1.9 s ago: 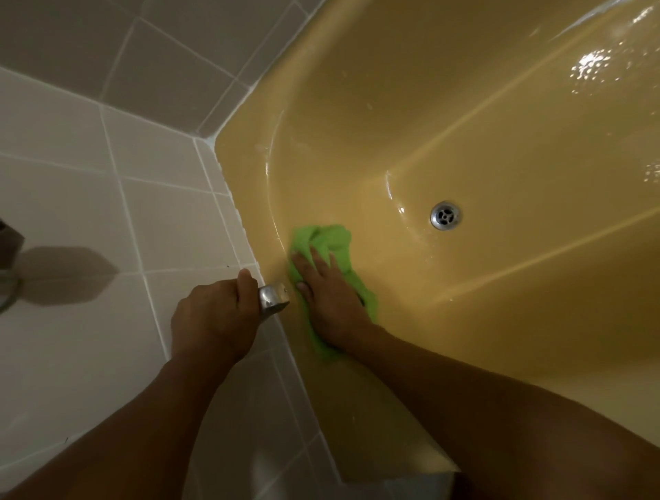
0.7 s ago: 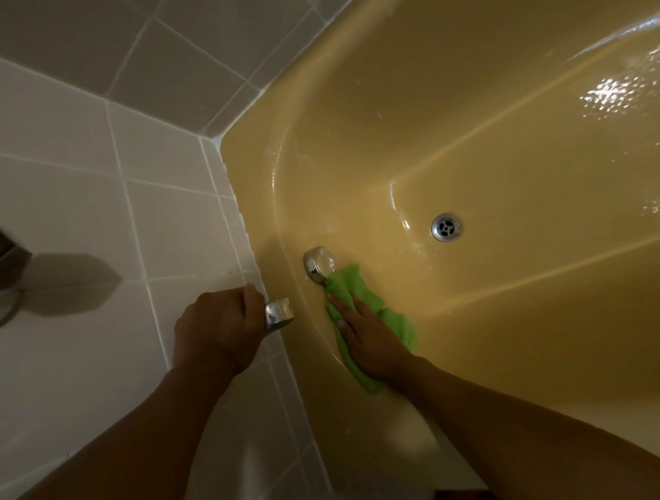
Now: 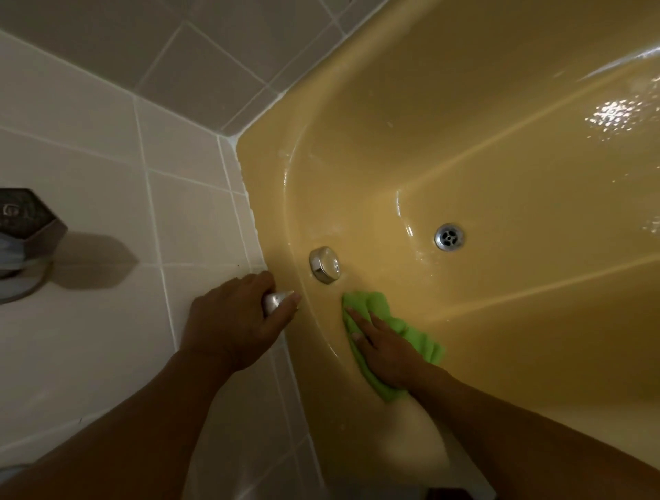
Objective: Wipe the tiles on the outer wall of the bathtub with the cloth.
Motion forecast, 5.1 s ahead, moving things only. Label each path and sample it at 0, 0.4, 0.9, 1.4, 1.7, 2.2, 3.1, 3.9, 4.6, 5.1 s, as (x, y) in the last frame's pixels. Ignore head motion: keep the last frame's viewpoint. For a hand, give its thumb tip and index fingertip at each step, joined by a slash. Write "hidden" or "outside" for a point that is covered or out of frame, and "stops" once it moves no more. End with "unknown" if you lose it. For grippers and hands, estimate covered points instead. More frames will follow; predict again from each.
green cleaning cloth: (387, 342) (384, 343) (394, 319) (416, 291) (380, 273) (389, 283) (340, 217) (325, 169) (352, 196) (343, 124)
left hand: (293, 292)/(266, 307) (314, 253)/(305, 232) (302, 206)/(282, 164) (302, 187)/(281, 151) (297, 181)/(282, 147) (292, 175)/(282, 146) (285, 166)/(277, 136) (276, 144)/(276, 118) (275, 140)/(275, 110) (277, 137)/(276, 110)
right hand: (354, 331)/(348, 304) (343, 328)/(349, 295) (362, 305)/(366, 285) (384, 277)/(392, 262) (356, 258)/(360, 242) (366, 265)/(367, 251) (318, 219)/(322, 195) (312, 171)/(319, 138) (340, 174)/(359, 160) (320, 115)/(344, 82)

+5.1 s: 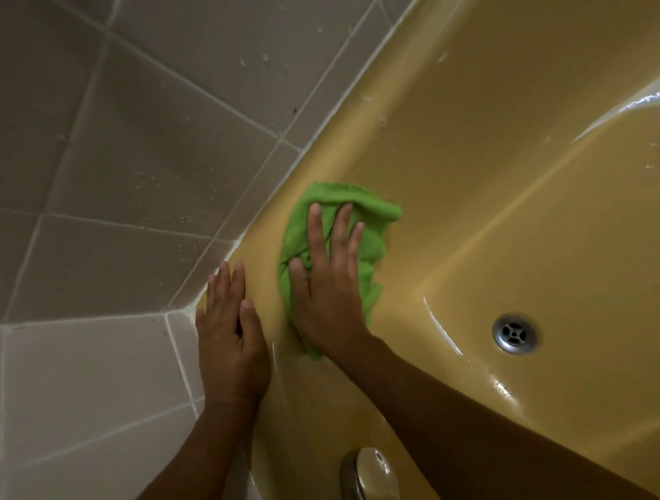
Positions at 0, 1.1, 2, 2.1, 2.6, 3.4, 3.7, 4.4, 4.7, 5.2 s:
green cleaning cloth: (332, 258) (422, 256) (463, 110) (480, 101) (505, 182) (566, 3) outside (521, 110) outside outside
left hand: (243, 303)/(234, 264) (297, 238)/(294, 184) (327, 186)/(353, 127) (331, 181)/(361, 119) (357, 143)/(397, 76) (426, 59)/outside (438, 49)/outside outside outside outside
right hand: (297, 256)/(318, 206) (404, 232)/(434, 215) (433, 89)/(487, 48) (459, 73)/(509, 39) (485, 157)/(519, 143) (509, 1)/outside outside (476, 110)/(528, 70) outside outside

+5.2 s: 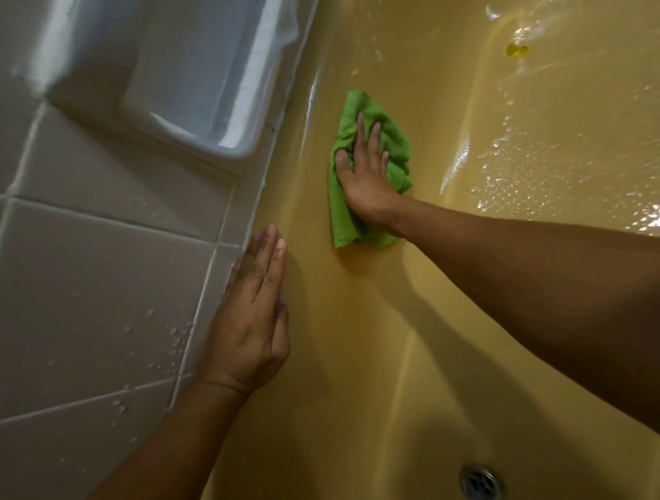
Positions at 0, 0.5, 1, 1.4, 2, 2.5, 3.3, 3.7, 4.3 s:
green cleaning cloth: (368, 169) (402, 227) (365, 195) (370, 70) (393, 89) (444, 144) (404, 18) outside (447, 90)
left hand: (278, 296)/(279, 240) (297, 240)/(292, 187) (304, 209)/(301, 159) (308, 214)/(307, 158) (305, 211)/(306, 149) (323, 164)/(318, 102) (336, 75)/(343, 18) (338, 69)/(346, 8) (343, 39)/outside
right hand: (339, 150)/(358, 118) (375, 216)/(394, 193) (333, 218)/(334, 172) (339, 68)/(352, 21) (363, 75)/(381, 41) (409, 135)/(426, 108) (373, 51)/outside outside (416, 90)/(429, 62)

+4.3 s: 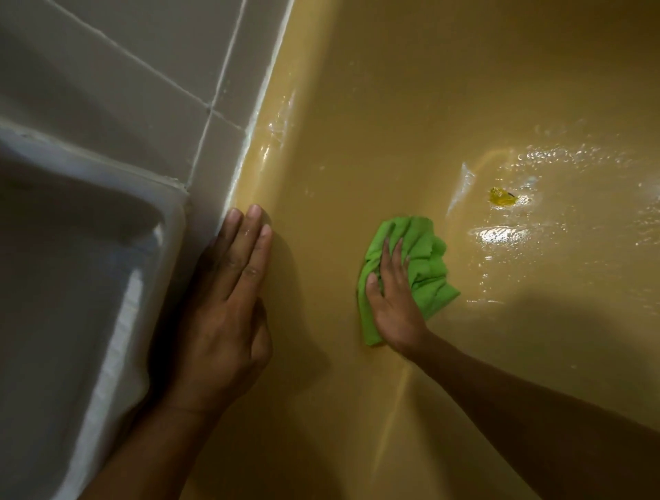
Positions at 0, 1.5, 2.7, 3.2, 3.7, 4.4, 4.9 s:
green cleaning cloth: (404, 276) (460, 164) outside outside outside outside (616, 64)
left hand: (246, 301)/(262, 225) (284, 212)/(295, 126) (305, 159)/(312, 73) (320, 136)/(309, 78) (587, 168)/(544, 128) outside/(536, 217) outside/(534, 234)
right hand: (369, 271)/(387, 235) (417, 182)/(429, 141) outside outside outside outside/(538, 12) outside/(591, 106)

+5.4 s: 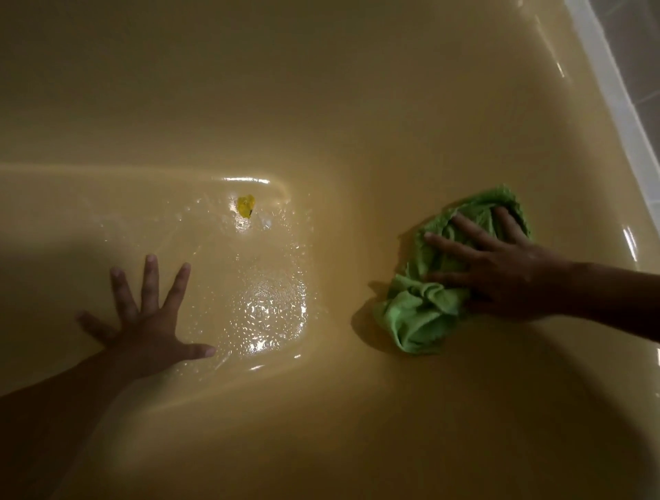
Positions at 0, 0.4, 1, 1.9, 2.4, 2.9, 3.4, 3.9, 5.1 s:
green cleaning cloth: (452, 270) (421, 167) (475, 249) (312, 332) (310, 301) (285, 238) (265, 271) (256, 263) (135, 218)
left hand: (226, 360)/(188, 267) (222, 370)/(187, 272) (208, 383)/(173, 295) (174, 417)/(139, 315) (165, 387)/(137, 291) (109, 363)/(91, 265) (49, 368)/(41, 269) outside outside
right hand: (464, 306)/(437, 276) (417, 199)/(395, 164) (485, 298)/(457, 273) (339, 357)/(302, 326) (266, 317)/(324, 271) (251, 230)/(273, 197) (274, 283)/(257, 249) (233, 301)/(266, 252) (89, 208)/(124, 165)

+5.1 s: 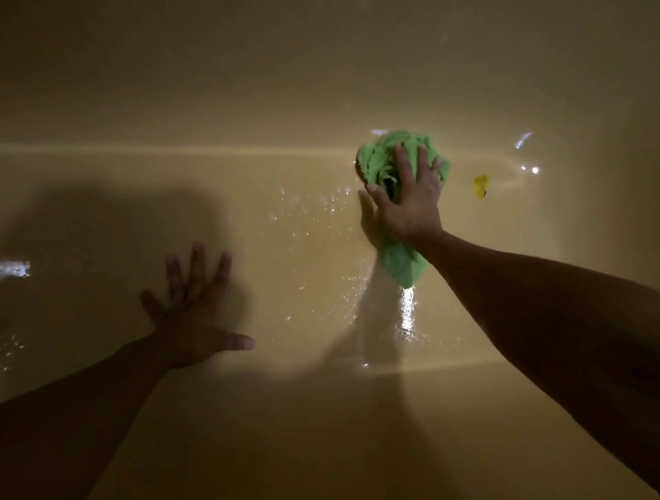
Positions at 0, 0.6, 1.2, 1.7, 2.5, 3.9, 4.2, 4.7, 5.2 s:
green cleaning cloth: (402, 196) (392, 239) (404, 226) (288, 251) (274, 200) (222, 235) (305, 291) (363, 305) (149, 306)
left hand: (257, 350)/(226, 255) (228, 353)/(216, 258) (215, 352)/(214, 263) (214, 350)/(183, 260) (123, 365)/(97, 275) (113, 348)/(89, 261) (109, 351)/(90, 262) (116, 348)/(90, 262) (71, 371)/(63, 278)
right hand: (372, 186)/(398, 147) (413, 220)/(405, 188) (366, 247)/(391, 183) (262, 261)/(274, 212) (244, 200)/(266, 161) (215, 246)/(203, 205) (330, 290)/(317, 242) (346, 346)/(363, 282) (141, 342)/(136, 286)

